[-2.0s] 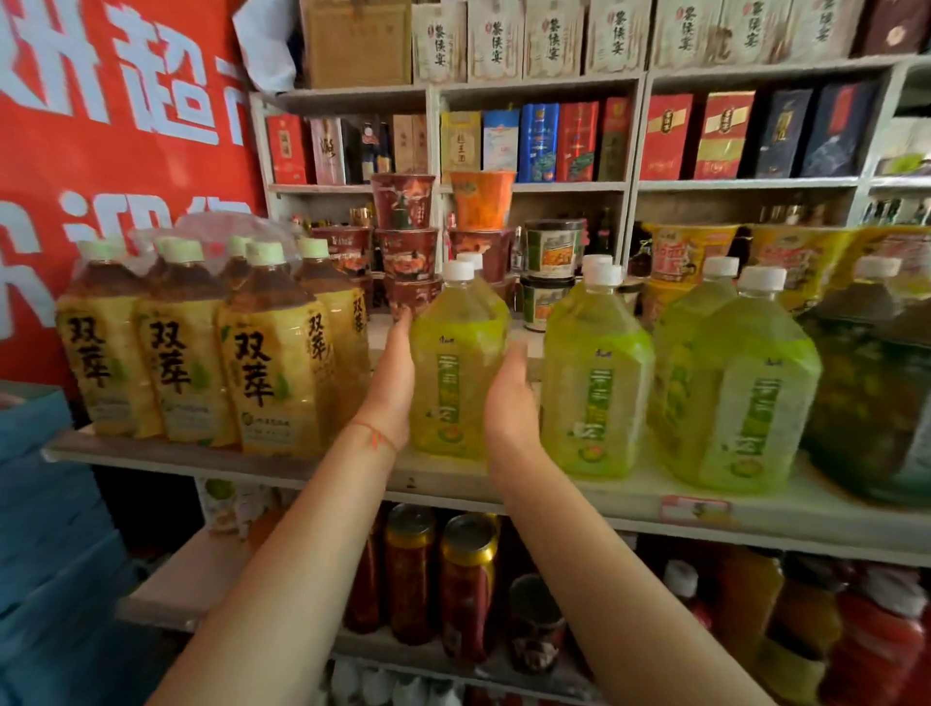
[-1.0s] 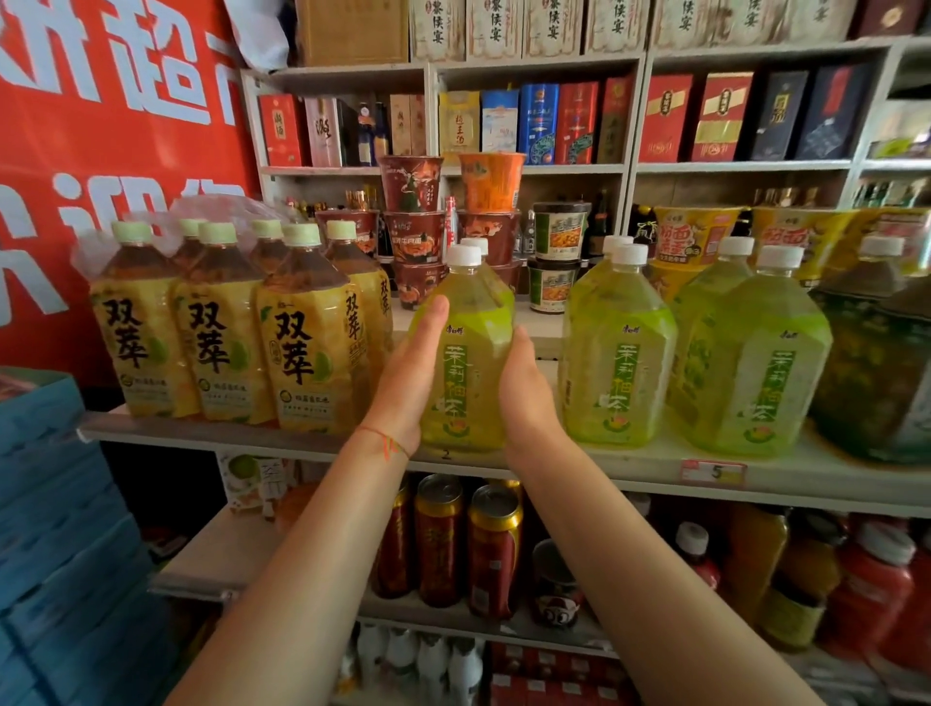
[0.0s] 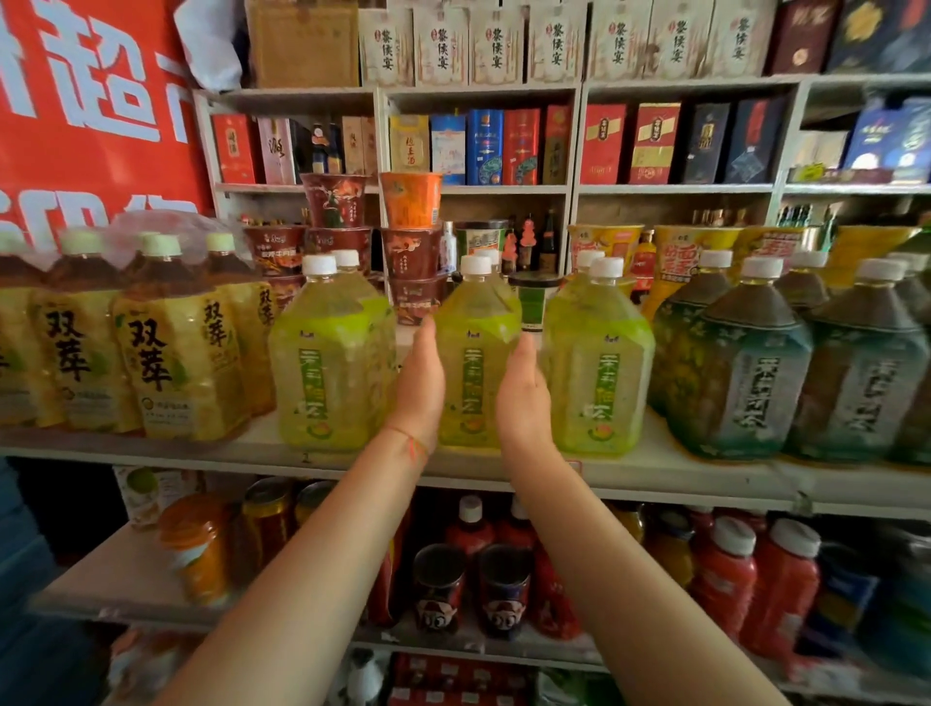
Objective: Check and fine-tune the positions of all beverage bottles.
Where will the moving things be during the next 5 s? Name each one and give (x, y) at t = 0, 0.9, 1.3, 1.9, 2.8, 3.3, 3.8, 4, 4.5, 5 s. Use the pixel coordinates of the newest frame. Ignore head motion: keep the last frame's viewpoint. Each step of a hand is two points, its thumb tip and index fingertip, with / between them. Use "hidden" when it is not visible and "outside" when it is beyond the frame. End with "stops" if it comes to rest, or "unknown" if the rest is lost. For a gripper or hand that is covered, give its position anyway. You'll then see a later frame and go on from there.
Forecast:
light green tea bottle: (474, 361) (466, 369) (462, 371) (447, 365) stops
light green tea bottle: (598, 368) (598, 368) (598, 368) (597, 367) (606, 377) (595, 374) (552, 371) (546, 372) (518, 370) (493, 368)
left hand: (435, 307)/(467, 324) (413, 310)/(458, 322) (406, 336)/(443, 328) (564, 305)/(578, 314) (574, 309)/(598, 329) (509, 328)/(453, 279) (381, 346)/(313, 313) (358, 344)/(300, 313) (351, 351)/(300, 316) (600, 345)/(596, 315)
right hand: (528, 330)/(511, 337) (529, 326)/(504, 358) (526, 348)/(491, 346) (661, 316)/(628, 328) (678, 337)/(626, 357) (649, 317)/(603, 342) (602, 321)/(559, 335) (592, 323)/(550, 337) (557, 320)/(518, 335) (686, 333)/(689, 295)

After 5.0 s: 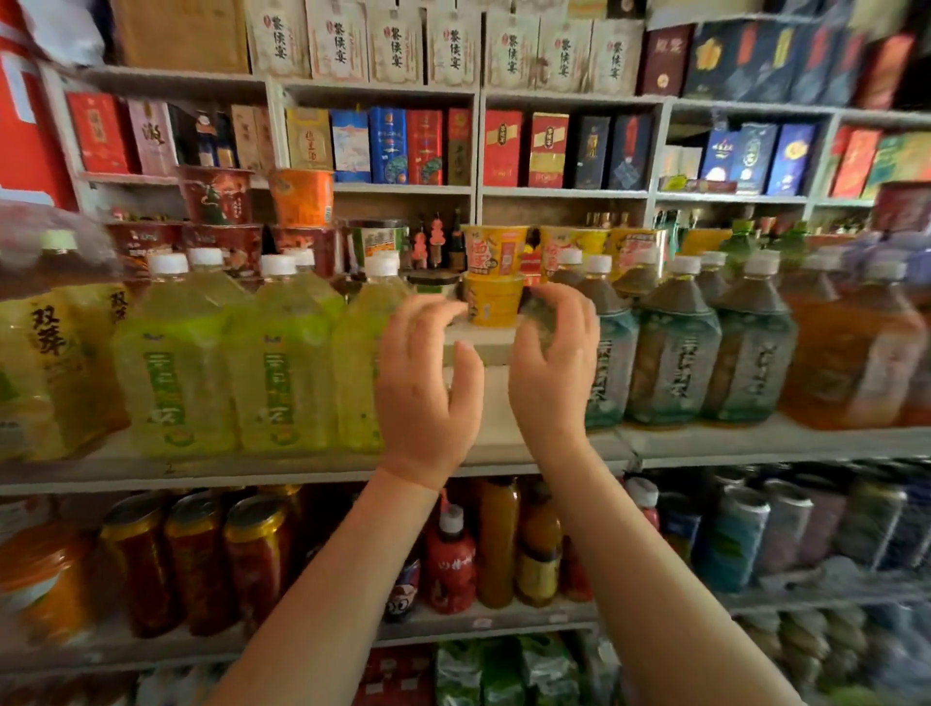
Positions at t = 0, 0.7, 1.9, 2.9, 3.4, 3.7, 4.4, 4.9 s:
dark green label tea bottle: (599, 349) (583, 347) (551, 357) stops
dark green label tea bottle: (672, 349) (672, 349) (672, 349) (672, 349) (678, 347) (676, 354) (648, 360) (657, 361)
dark green label tea bottle: hidden (632, 307) (632, 307) (632, 307) (632, 307) (632, 307) (632, 307) (652, 330)
left hand: (456, 334)/(456, 308) (613, 342)/(542, 316) (515, 299)/(549, 317) (674, 326)/(661, 283) (686, 322)/(652, 313) (662, 304)/(642, 282) (595, 326)/(568, 292) (685, 288)/(663, 254)
right hand: (534, 321)/(538, 288) (606, 366)/(631, 320) (598, 306)/(556, 336) (700, 319)/(730, 280) (720, 326)/(729, 290) (677, 355)/(673, 347) (706, 296)/(641, 328) (686, 259)/(674, 237)

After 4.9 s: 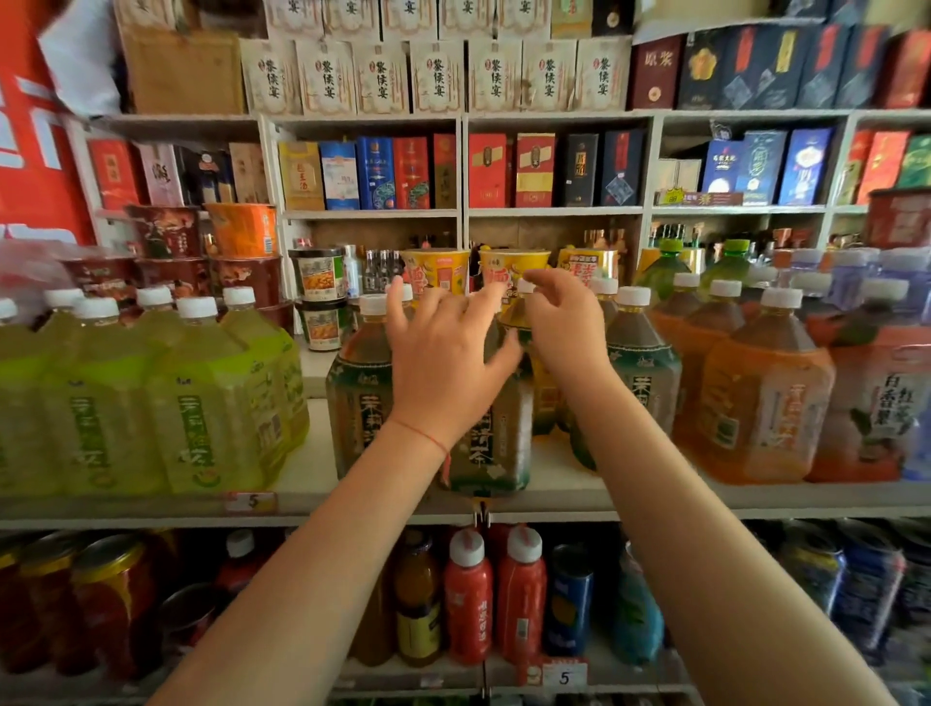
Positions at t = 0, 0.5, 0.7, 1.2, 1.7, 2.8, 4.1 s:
dark green label tea bottle: (636, 381) (636, 381) (636, 381) (636, 381) (636, 381) (636, 381) (622, 398)
dark green label tea bottle: (535, 364) (535, 362) (521, 358) (494, 353) (474, 341) hidden hidden
left hand: (512, 324)/(496, 286) (498, 299)/(489, 289) (498, 297)/(491, 288) (498, 297)/(484, 293) (330, 319)/(348, 314) (547, 407)/(550, 357) (577, 342)/(596, 354)
right hand: (534, 291)/(529, 266) (503, 287)/(527, 294) (494, 289)/(502, 296) (482, 309)/(472, 287) (523, 335)/(500, 347) (619, 363)/(615, 335) (649, 351)/(615, 366)

